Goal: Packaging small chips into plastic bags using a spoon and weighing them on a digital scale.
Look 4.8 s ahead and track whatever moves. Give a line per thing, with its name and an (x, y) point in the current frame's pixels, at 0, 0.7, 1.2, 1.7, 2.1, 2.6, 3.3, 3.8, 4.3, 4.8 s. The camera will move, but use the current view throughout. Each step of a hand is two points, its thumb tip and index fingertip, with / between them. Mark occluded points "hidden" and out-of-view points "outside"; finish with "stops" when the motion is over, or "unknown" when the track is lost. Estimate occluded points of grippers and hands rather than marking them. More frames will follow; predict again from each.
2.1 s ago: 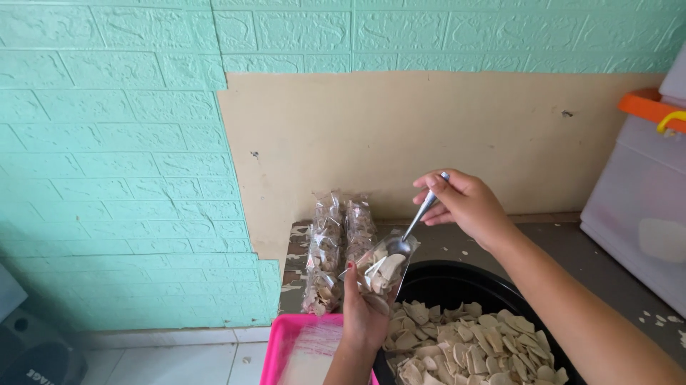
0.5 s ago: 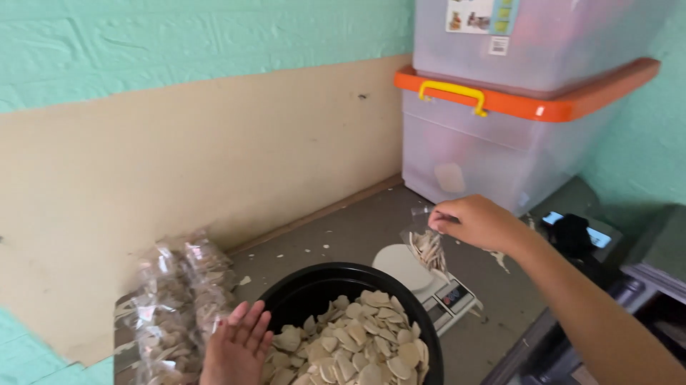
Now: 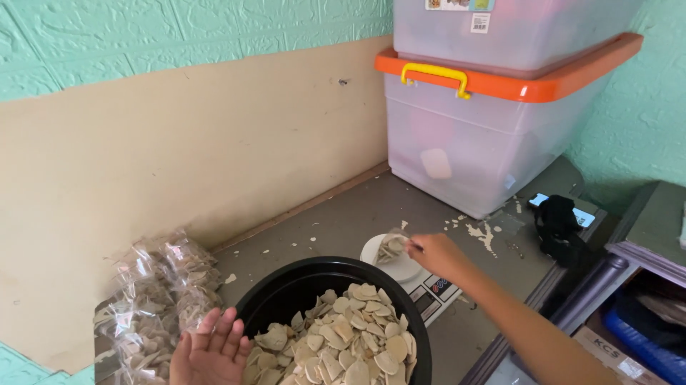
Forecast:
small clear plastic bag of chips: (392, 247) (400, 256) (400, 256) (399, 256) (399, 240) (232, 257) (227, 318) (250, 330) (257, 330) (257, 325)
metal spoon: hidden hidden hidden hidden hidden (321, 251) (297, 215) (275, 251) (276, 262) (279, 274)
left hand: (185, 334)/(217, 315) (182, 338)/(214, 320) (183, 338)/(214, 321) (192, 337)/(214, 316) (182, 340)/(204, 321) (189, 337)/(218, 311) (219, 334)/(232, 330) (239, 331)/(245, 323) (244, 325)/(249, 331) (242, 320)/(254, 318)
right hand: (409, 251)/(411, 259) (471, 256)/(466, 253) (486, 261)/(481, 260) (427, 271)/(425, 268) (414, 215)/(415, 218) (260, 213)/(260, 214) (346, 175)/(332, 183) (314, 185)/(300, 207) (301, 191)/(294, 214) (283, 205)/(278, 222)

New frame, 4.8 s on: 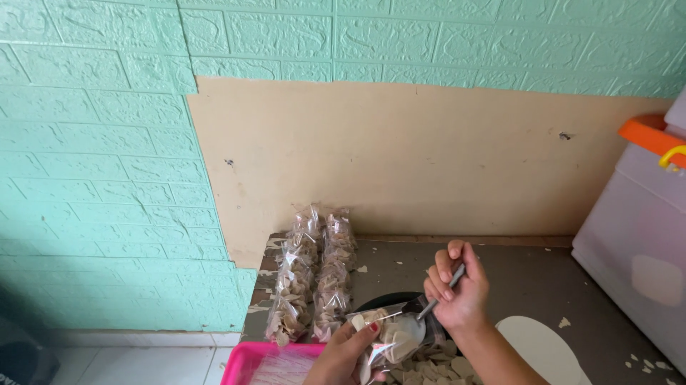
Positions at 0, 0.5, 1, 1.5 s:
small clear plastic bag of chips: (388, 334) (380, 324) (360, 307) (346, 297)
metal spoon: (432, 305) (422, 293) (459, 273) hidden
left hand: (380, 322)/(386, 325) (368, 319)/(375, 315) (349, 315)/(362, 310) (338, 309)/(345, 302)
right hand: (464, 244)/(455, 258) (447, 243)/(425, 261) (523, 230)/(491, 242) (415, 293)/(402, 282)

